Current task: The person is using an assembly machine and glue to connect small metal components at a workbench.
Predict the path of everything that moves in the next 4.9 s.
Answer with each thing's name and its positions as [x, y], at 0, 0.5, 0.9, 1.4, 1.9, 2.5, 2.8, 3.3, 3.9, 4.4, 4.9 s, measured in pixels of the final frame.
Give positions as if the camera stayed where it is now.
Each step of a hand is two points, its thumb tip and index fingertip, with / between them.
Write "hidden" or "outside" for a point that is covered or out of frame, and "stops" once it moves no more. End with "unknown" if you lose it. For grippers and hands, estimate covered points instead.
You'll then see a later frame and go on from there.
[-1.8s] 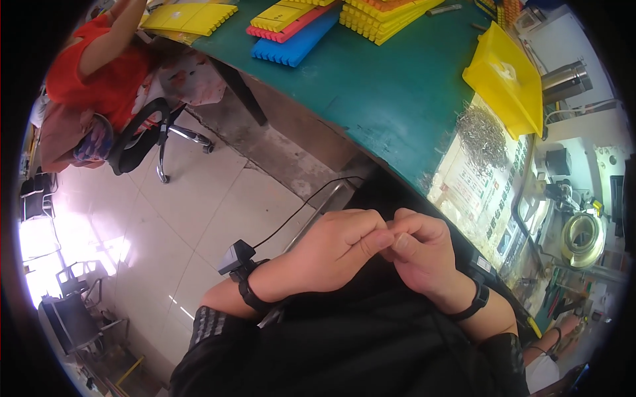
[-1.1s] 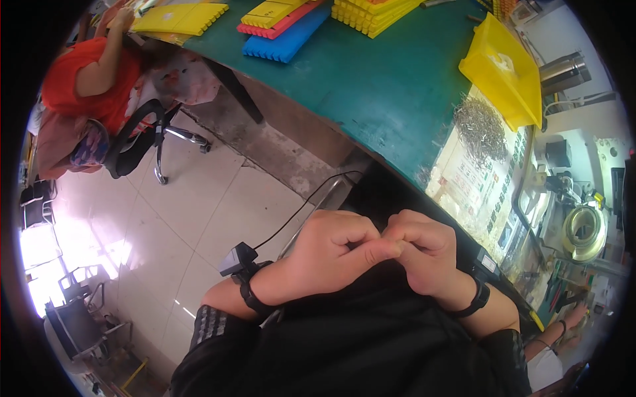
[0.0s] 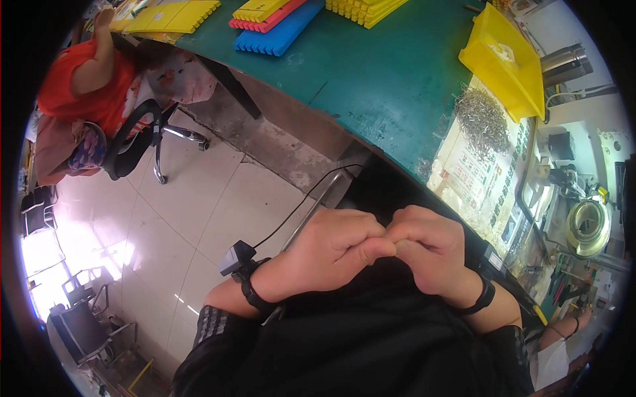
left hand: [396, 248]/[374, 250] [379, 249]/[381, 231] [366, 207]/[372, 200] [370, 210]/[394, 207] [383, 210]/[392, 205] [341, 159]/[348, 137] [338, 175]/[342, 129] [352, 221]/[362, 169] [435, 283]/[445, 276] [434, 324]/[422, 331] [426, 347]/[445, 333]
right hand: [388, 248]/[379, 242] [421, 226]/[398, 229] [392, 236]/[366, 231] [406, 224]/[364, 224] [413, 219]/[370, 216] [434, 203]/[362, 207] [461, 193]/[376, 197] [477, 227]/[378, 203] [390, 266]/[374, 200] [405, 295]/[414, 243] [410, 291]/[402, 235]

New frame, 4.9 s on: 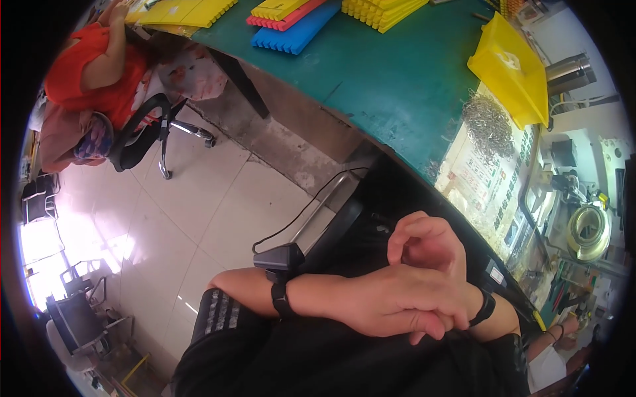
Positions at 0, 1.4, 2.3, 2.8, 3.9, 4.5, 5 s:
left hand: [433, 342]/[450, 329] [419, 355]/[414, 339] [411, 295]/[391, 306] [396, 233]/[360, 238] [391, 202]/[404, 243] [334, 138]/[342, 60] [394, 234]/[415, 196]
right hand: [418, 286]/[410, 231] [439, 251]/[459, 216] [398, 215]/[426, 154] [383, 219]/[460, 92] [377, 185]/[423, 86] [460, 147]/[411, 175] [393, 180]/[355, 167]

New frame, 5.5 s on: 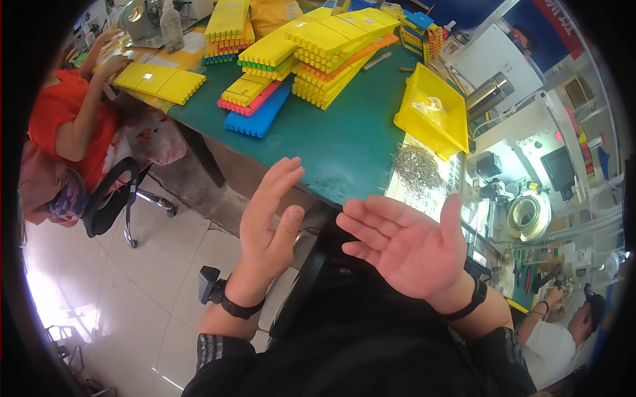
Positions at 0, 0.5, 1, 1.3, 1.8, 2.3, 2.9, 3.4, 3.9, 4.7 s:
thin clear fishing line: hidden hidden hidden hidden [522, 249] [541, 262] [531, 263] [492, 270] [485, 287] [477, 290]
left hand: [303, 207]/[300, 170] [380, 256]/[386, 243] [450, 240]/[444, 236] [474, 245]/[468, 236] [470, 274]/[478, 263] [473, 282]/[480, 273] [476, 280]/[488, 272] [499, 268]/[501, 268] [467, 283]/[465, 281] [448, 279]/[449, 275]
right hand: [454, 193]/[365, 196] [489, 277]/[478, 302] [514, 296]/[500, 299] [531, 279]/[527, 273] [527, 251]/[522, 248] [543, 263]/[542, 260] [533, 264]/[528, 262] [484, 275]/[474, 272] [517, 282]/[512, 278] [508, 295]/[504, 294]

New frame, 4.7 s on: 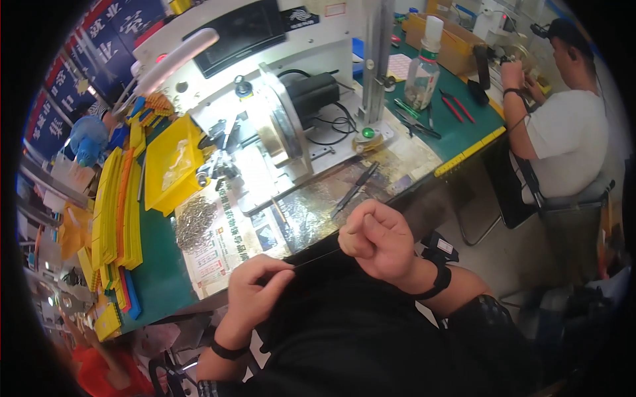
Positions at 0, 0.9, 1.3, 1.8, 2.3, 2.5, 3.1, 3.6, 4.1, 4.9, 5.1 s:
thin clear fishing line: [318, 258] [361, 223] [339, 226] [335, 193] [314, 190] [313, 198] [269, 271] [268, 212] [280, 169] [251, 141] [267, 148]
left hand: [288, 273]/[288, 268] [142, 278]/[150, 282] [156, 273]/[163, 274] [203, 263]/[201, 263] [201, 264]/[201, 266] [198, 271]/[199, 272] [251, 274]/[243, 272] [249, 233]/[240, 233] [263, 181]/[270, 178] [188, 174]/[193, 178] [218, 188]/[221, 195]
right hand: [368, 217]/[352, 229] [523, 175]/[522, 174] [481, 193]/[482, 199] [436, 135]/[442, 131] [418, 125]/[425, 124] [422, 130]/[430, 127] [316, 220]/[302, 192] [292, 194]/[293, 194] [285, 127]/[282, 125] [319, 102]/[325, 104] [328, 102]/[336, 103]

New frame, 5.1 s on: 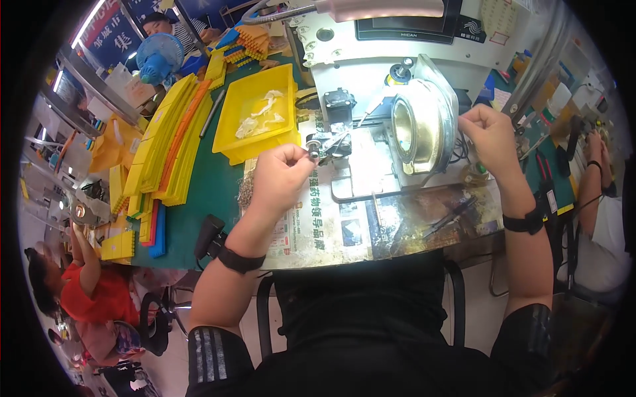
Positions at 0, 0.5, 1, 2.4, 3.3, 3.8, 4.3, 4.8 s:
thin clear fishing line: [383, 139] [388, 136] [426, 141] [386, 201] [334, 169] [334, 149] [334, 152] [348, 130]
left hand: [311, 159]/[310, 167] [307, 152]/[304, 164] [290, 155]/[288, 164] [281, 161]/[283, 162] [317, 166]/[314, 158] [324, 160]/[316, 167] [311, 175]/[303, 155] [340, 121]/[340, 118]
right hand: [456, 120]/[461, 124] [469, 117]/[473, 123] [525, 132]/[525, 134] [466, 240]/[471, 235] [343, 172]/[349, 148] [343, 146]/[338, 138] [359, 147]/[350, 150] [353, 138]/[352, 148]

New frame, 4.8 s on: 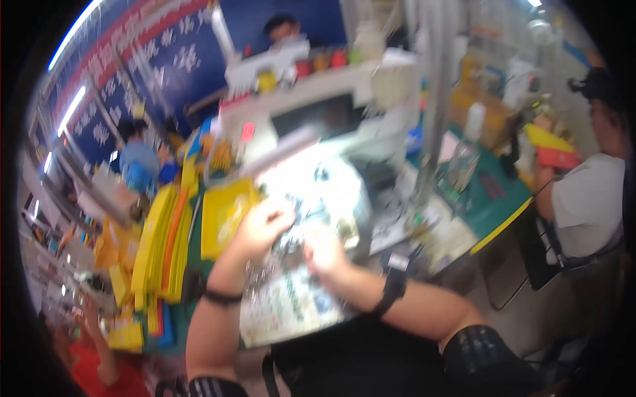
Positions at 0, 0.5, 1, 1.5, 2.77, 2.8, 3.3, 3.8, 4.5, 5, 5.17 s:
thin clear fishing line: [300, 223] [299, 243] [322, 298] [295, 224] [324, 273] [324, 272] [332, 269] [323, 275] [317, 276] hidden hidden
left hand: [291, 219]/[292, 215] [300, 247]/[297, 249] [319, 322]/[329, 323] [270, 211]/[277, 209] [313, 276]/[313, 275] [312, 278]/[313, 277] [313, 284]/[314, 281] [313, 283]/[314, 281] [307, 287]/[310, 285] [290, 292]/[291, 291] [239, 256]/[236, 256]
right hand: [306, 229]/[306, 236] [298, 235]/[296, 235] [311, 275]/[313, 289] [307, 236]/[310, 247] [341, 278]/[329, 271] [338, 276]/[328, 269] [354, 267]/[351, 259] [337, 285]/[333, 274] [409, 235]/[418, 204] [406, 236]/[413, 211] [408, 237]/[415, 212]

